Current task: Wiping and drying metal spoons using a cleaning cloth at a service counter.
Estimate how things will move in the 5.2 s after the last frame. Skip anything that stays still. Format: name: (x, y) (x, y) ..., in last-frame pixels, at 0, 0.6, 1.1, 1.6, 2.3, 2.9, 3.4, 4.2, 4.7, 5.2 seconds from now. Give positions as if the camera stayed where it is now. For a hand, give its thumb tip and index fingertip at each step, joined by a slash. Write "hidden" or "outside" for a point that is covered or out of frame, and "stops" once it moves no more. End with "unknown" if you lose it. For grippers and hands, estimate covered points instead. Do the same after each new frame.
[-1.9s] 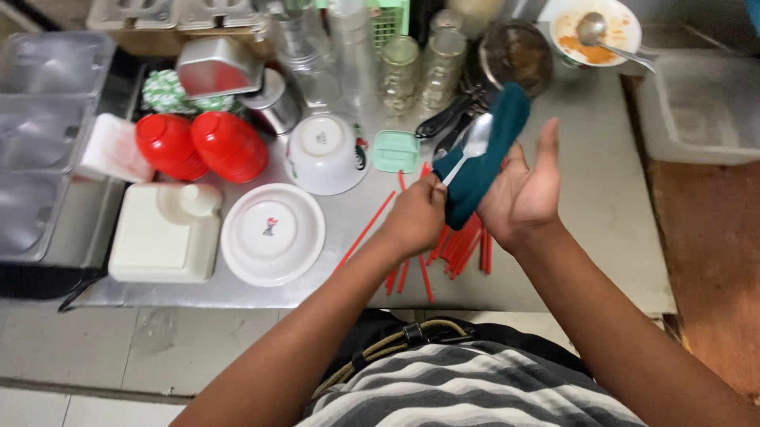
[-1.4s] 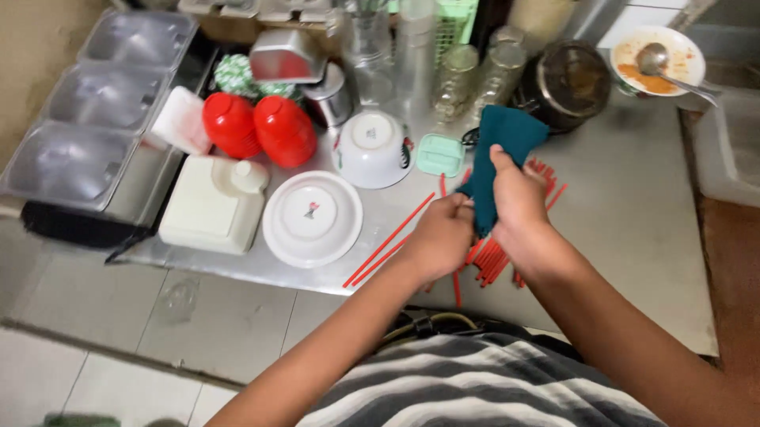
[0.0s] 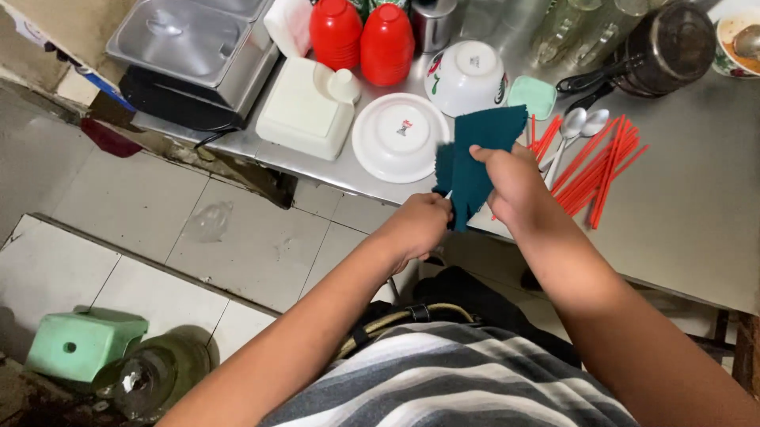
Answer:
teal cleaning cloth: (475, 160) (491, 159) (498, 144) (517, 110) (601, 49) (668, 26) (570, 98) (584, 105) (564, 161) (587, 177)
metal spoon: (449, 196) hidden hidden (482, 134) (600, 49) (614, 36) (577, 63) (603, 70) (548, 102) (461, 100)
left hand: (447, 201)/(456, 218) (451, 186)/(458, 203) (454, 171)/(462, 192) (472, 153)/(476, 169) (579, 97)/(568, 119) (587, 87)/(592, 112) (558, 124)/(563, 141) (606, 133)/(593, 173) (556, 92)/(549, 122) (464, 87)/(474, 102)
right hand: (476, 141)/(473, 139) (493, 129)/(484, 133) (502, 113)/(498, 116) (530, 89)/(508, 86) (627, 32)/(605, 35) (675, 22)/(670, 4) (568, 90)/(553, 97) (603, 85)/(581, 100) (576, 126)/(555, 133) (603, 141)/(573, 159)

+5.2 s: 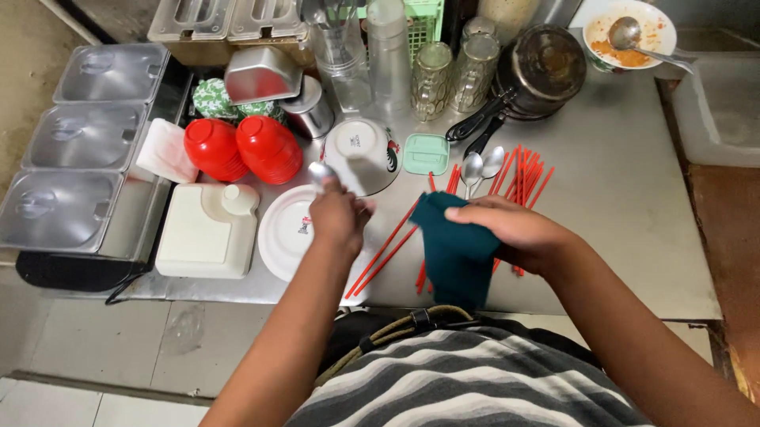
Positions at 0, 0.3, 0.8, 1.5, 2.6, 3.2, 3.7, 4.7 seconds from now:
teal cleaning cloth: (456, 247) (457, 185) (445, 182) (463, 186) (453, 173) (452, 169) (458, 167) (443, 184)
metal spoon: (331, 190) (377, 216) (395, 200) (443, 174) (433, 210) (429, 234) (432, 218) (426, 199)
left hand: (330, 178)/(346, 187) (373, 200)/(376, 197) (434, 195)/(410, 193) (442, 207)/(423, 181) (433, 220)/(442, 211) (439, 221)/(450, 206) (442, 208)/(446, 201) (420, 211)/(431, 233)
right hand: (454, 214)/(444, 227) (476, 182)/(437, 179) (466, 187)/(430, 177) (477, 150)/(439, 160) (452, 202)/(441, 173) (443, 184)/(438, 173) (452, 159)/(446, 163) (445, 206)/(446, 160)

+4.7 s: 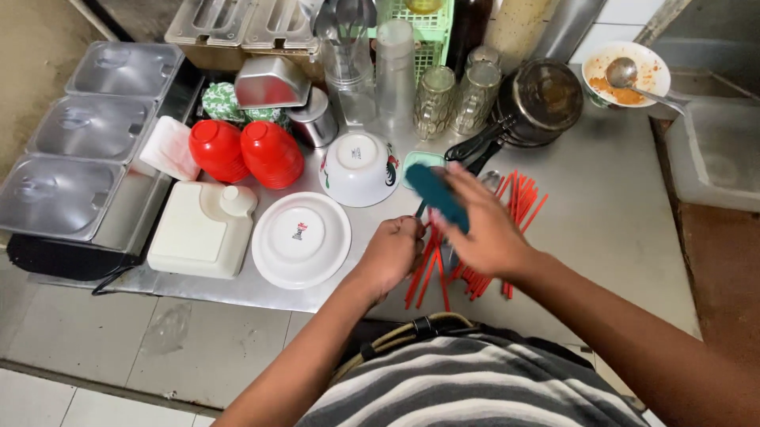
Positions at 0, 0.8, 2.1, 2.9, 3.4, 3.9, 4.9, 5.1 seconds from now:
teal cleaning cloth: (437, 197) (484, 186) (398, 225) (432, 186) (434, 217) (438, 183) (445, 216) (427, 223)
metal spoon: (420, 211) (413, 219) (392, 253) (410, 238) (418, 229) (426, 221) (423, 218) (405, 208)
left hand: (414, 223)/(423, 244) (404, 241)/(412, 260) (409, 260)/(411, 276) (420, 282)/(401, 281) (438, 276)/(437, 269) (445, 260)/(422, 260) (411, 241)/(421, 252) (398, 236)/(408, 245)
right hand: (438, 219)/(442, 175) (484, 162)/(490, 174) (412, 249)/(389, 213) (426, 197)/(428, 195) (434, 262)/(401, 221) (432, 198)/(432, 180) (455, 175)/(436, 179) (426, 198)/(421, 193)

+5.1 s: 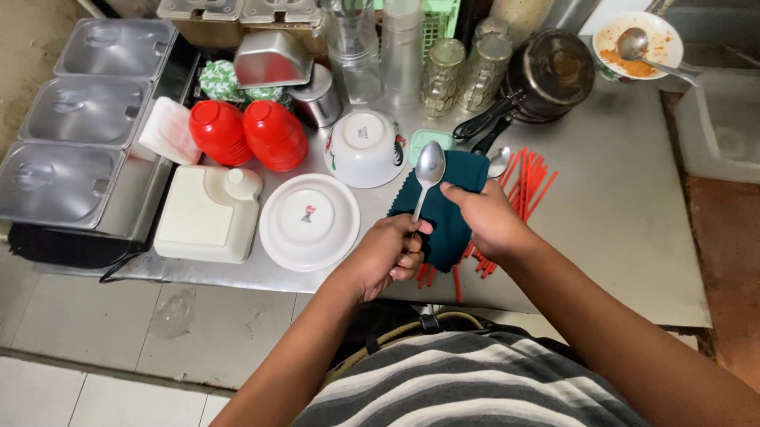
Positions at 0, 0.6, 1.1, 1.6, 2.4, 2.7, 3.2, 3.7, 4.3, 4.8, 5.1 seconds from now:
teal cleaning cloth: (444, 208) (404, 218) (403, 206) (390, 200) (391, 227) (388, 224) (387, 192) (374, 208) (389, 197) (487, 188) (473, 157)
metal spoon: (423, 192) (392, 211) (387, 223) (381, 205) (371, 208) (364, 212) hidden hidden (378, 221) (399, 195) (401, 124)
left hand: (416, 221)/(426, 230) (392, 228)/(384, 251) (390, 238)/(386, 256) (382, 229)/(376, 250) (369, 223)/(351, 239) (360, 227)/(341, 248) (357, 238)/(349, 245) (364, 234)/(367, 247) (374, 233)/(368, 242) (389, 212)/(393, 218) (391, 145)/(394, 158)
right hand: (445, 181)/(438, 175) (439, 162)/(395, 169) (437, 175)/(408, 182) (369, 192)/(380, 188) (403, 186)/(386, 188) (401, 178)/(383, 181) (393, 225)/(361, 183) (394, 233)/(375, 197) (397, 225)/(388, 195) (501, 155)/(491, 154) (452, 93)/(454, 74)

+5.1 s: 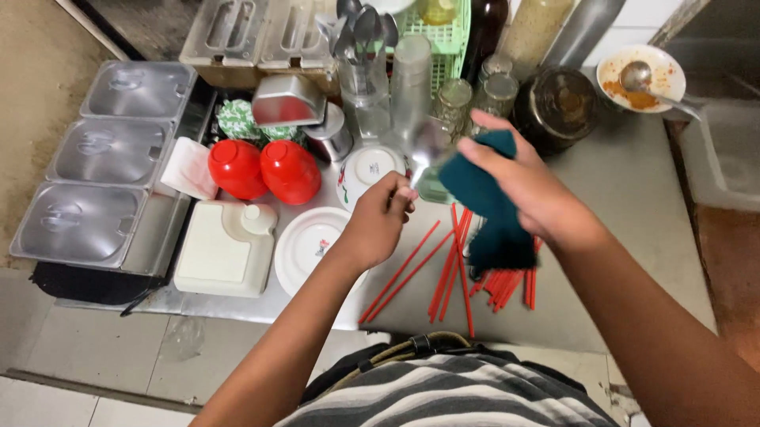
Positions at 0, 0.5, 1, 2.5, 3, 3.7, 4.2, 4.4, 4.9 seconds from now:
teal cleaning cloth: (492, 202) (393, 13) (390, 63) (500, 307) (480, 271) (385, 61) (448, 157) (477, 273) (540, 285)
metal spoon: (418, 168) outside (362, 11) (439, 277) (445, 263) (336, 11) hidden hidden hidden
metal spoon: (473, 222) (473, 222) (473, 222) (473, 222) (473, 222) (473, 222) (473, 222) (473, 222) (499, 206)
left hand: (408, 189)/(411, 202) outside (352, 40)/(360, 24) (447, 277)/(428, 255) (439, 229)/(436, 229) (330, 8)/(330, 3) (366, 118)/(342, 98) (432, 227)/(416, 228) (494, 235)/(471, 231)
right hand: (469, 140)/(470, 120) outside (370, 23)/outside (471, 261)/(476, 266) (448, 229)/(453, 232) (354, 1)/outside (482, 96)/(459, 104) (503, 246)/(489, 241) (563, 266)/(547, 260)

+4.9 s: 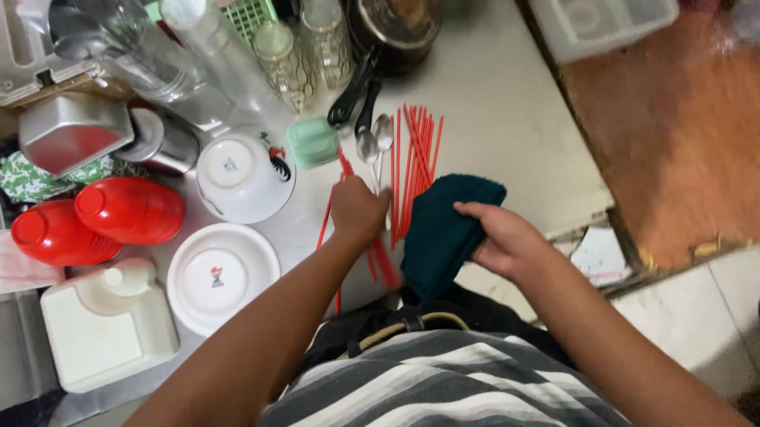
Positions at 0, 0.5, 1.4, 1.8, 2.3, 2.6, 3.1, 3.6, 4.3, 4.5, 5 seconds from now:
teal cleaning cloth: (444, 231) (457, 163) (398, 165) (346, 199) (298, 248) (295, 240) (292, 240) (284, 247) (274, 262) (283, 279) (300, 234)
metal spoon: (373, 168) (389, 156) (411, 138) (331, 188) (237, 270) (219, 311) (203, 314) (196, 311) (211, 356) (215, 368) (217, 367)
left hand: (388, 192)/(365, 197) (394, 187)/(384, 190) (402, 187)/(407, 193) (358, 219)/(372, 227) (282, 262)/(297, 271) (281, 275)/(300, 285) (279, 282)/(296, 290) (296, 292)/(294, 309) (272, 296)/(293, 315) (262, 304)/(281, 317) (269, 314)/(290, 327)
right hand: (457, 205)/(444, 202) (465, 135)/(450, 138) (393, 152)/(393, 167) (344, 192)/(342, 199) (295, 229)/(295, 233) (294, 215)/(284, 218) (296, 230)/(288, 230) (287, 232)/(285, 233) (269, 248)/(272, 240) (272, 257)/(273, 250) (290, 223)/(292, 206)

